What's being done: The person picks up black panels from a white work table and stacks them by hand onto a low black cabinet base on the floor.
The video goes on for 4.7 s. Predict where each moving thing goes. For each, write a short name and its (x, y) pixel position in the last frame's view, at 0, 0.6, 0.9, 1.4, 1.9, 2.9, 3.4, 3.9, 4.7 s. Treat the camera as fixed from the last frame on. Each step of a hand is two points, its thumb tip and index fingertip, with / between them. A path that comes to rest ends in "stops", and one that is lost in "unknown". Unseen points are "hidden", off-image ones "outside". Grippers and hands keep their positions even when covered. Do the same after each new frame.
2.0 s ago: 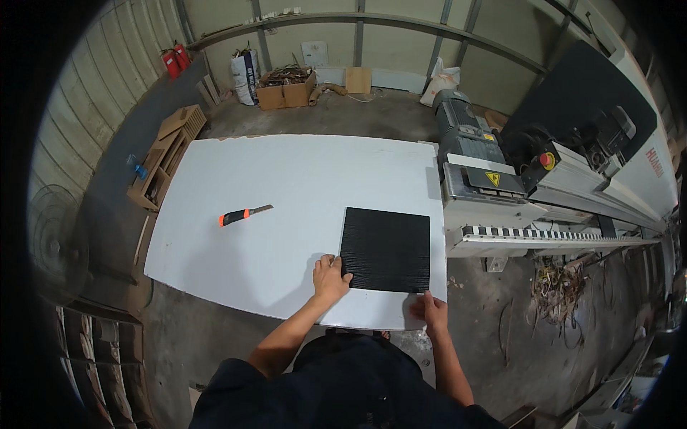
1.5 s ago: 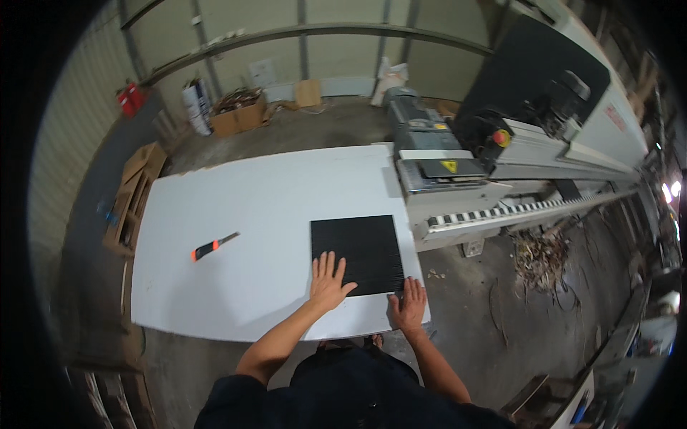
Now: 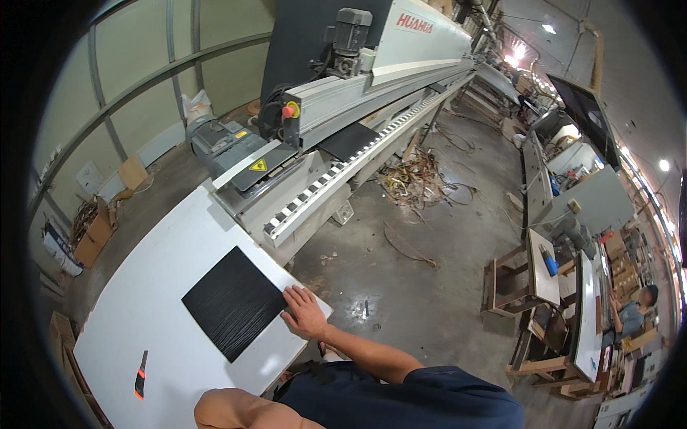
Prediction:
black wood-grain panel: (348, 140) (348, 140) (348, 140) (267, 192) (222, 254) (226, 306) (228, 303) stops
left hand: outside (264, 368)/(220, 374) (256, 256)/(244, 243) (260, 220)/(255, 223) (213, 290)/(212, 283) (240, 355)/(219, 336) stops
right hand: (285, 314)/(287, 292) (289, 314)/(290, 292) (287, 315)/(288, 293) (290, 314)/(291, 294) (289, 314)/(292, 289) (296, 303)/(294, 292) stops

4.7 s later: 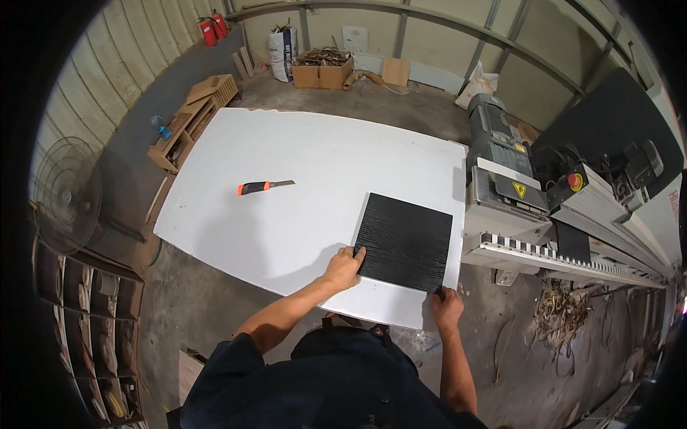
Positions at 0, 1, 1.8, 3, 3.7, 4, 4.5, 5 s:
black wood-grain panel: (572, 240) (572, 240) (514, 215) (404, 249) (404, 246) stops
left hand: (355, 274)/(362, 248) (425, 250)/(422, 233) (462, 213)/(463, 214) (349, 269)/(352, 241) (348, 270)/(351, 244) (349, 274)/(350, 246) (353, 262)/(348, 242) (353, 270)/(353, 239)
right hand: (436, 296)/(444, 291) (440, 293)/(456, 285) (442, 289)/(458, 286) (428, 295)/(439, 283) (429, 295)/(437, 288) (429, 296)/(436, 290) (436, 286)/(438, 288) (429, 285)/(430, 286)

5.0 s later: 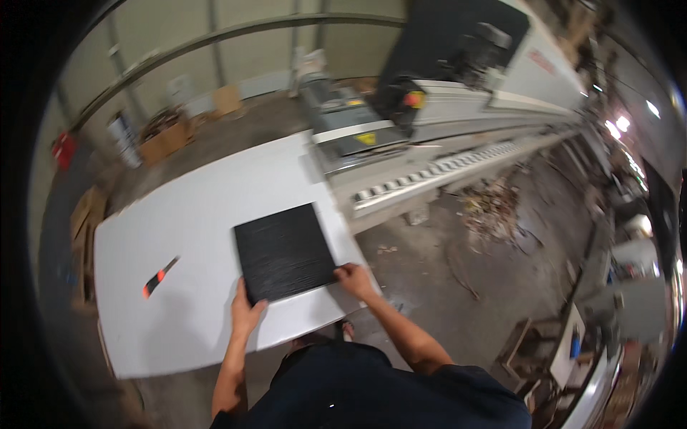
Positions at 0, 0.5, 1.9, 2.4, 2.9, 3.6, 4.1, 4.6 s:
left hand: (264, 304)/(246, 278) (249, 312)/(239, 284) (253, 312)/(240, 283) (243, 289)/(232, 277) stops
right hand: (336, 271)/(339, 271) (330, 287)/(325, 260) (334, 285)/(326, 262) (327, 271)/(329, 269) stops

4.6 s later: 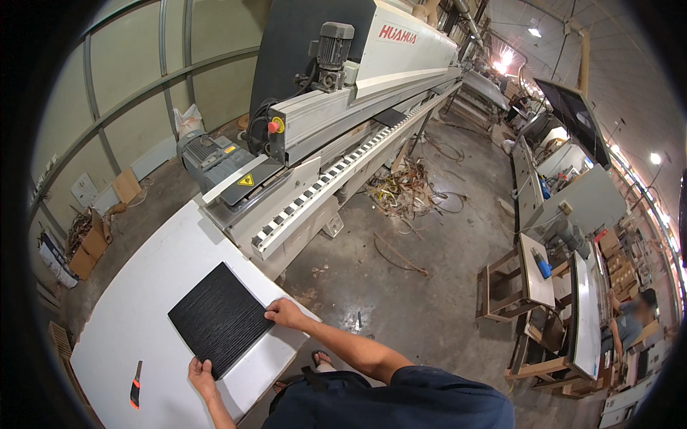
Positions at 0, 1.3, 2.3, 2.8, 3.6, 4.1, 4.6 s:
left hand: (207, 363)/(196, 357) (224, 396)/(224, 392) (296, 424)/(296, 418) outside/(301, 426) (215, 407)/(211, 387) (198, 398)/(211, 369) (193, 404)/(203, 373)
right hand: (266, 316)/(268, 313) (267, 316)/(270, 313) (276, 311)/(278, 306) (280, 302)/(280, 302) (209, 346)/(208, 354) (197, 345)/(196, 352) (198, 358)/(193, 365)

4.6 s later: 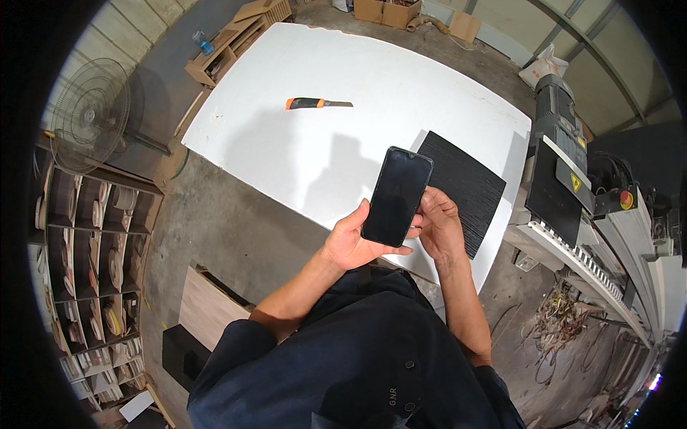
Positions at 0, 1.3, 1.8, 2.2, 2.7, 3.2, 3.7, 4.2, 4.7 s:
black wood-grain panel: (554, 198) (554, 198) (554, 198) (554, 198) (554, 198) (554, 198) (554, 198) (554, 198) (492, 153)
blue smartphone: (397, 197) (398, 192) (396, 196) (392, 201) (387, 205) (379, 210) (303, 273) (296, 284) (309, 272)
left hand: (364, 197)/(409, 202) (368, 193)/(408, 196) (365, 196)/(405, 198) (362, 202)/(398, 199) (357, 206)/(392, 202) (350, 212)/(385, 209) (290, 273)/(289, 282) (285, 283)/(284, 281) (303, 272)/(302, 274)
right hand: (427, 195)/(415, 189) (427, 205)/(425, 193) (422, 214)/(420, 201) (411, 222)/(414, 201) (405, 229)/(410, 205) (397, 233)/(403, 206) (343, 279)/(348, 272) (431, 234)/(432, 226) (516, 201)/(510, 207)

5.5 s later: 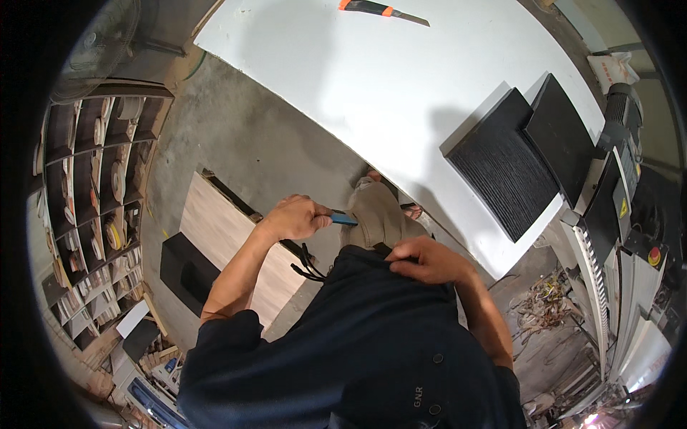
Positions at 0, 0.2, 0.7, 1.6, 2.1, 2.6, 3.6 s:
black wood-grain panel: (501, 166) (501, 166) (501, 166) (501, 166) (501, 166) (512, 183) (529, 213)
black wood-grain panel: (559, 135) (559, 135) (570, 146) (552, 166) (524, 166) (501, 215) (543, 236)
left hand: (328, 222)/(329, 216) (347, 223)/(349, 216) (370, 190)/(370, 183) (505, 134)/(489, 99) (491, 130)/(480, 117) (471, 172)/(473, 161) (491, 178)/(514, 155)
right hand: (394, 269)/(391, 266) (392, 272)/(387, 265) (547, 192)/(562, 198) (531, 229)/(536, 224) (532, 205)/(528, 204) (488, 254)/(486, 257) (515, 264)/(530, 260)

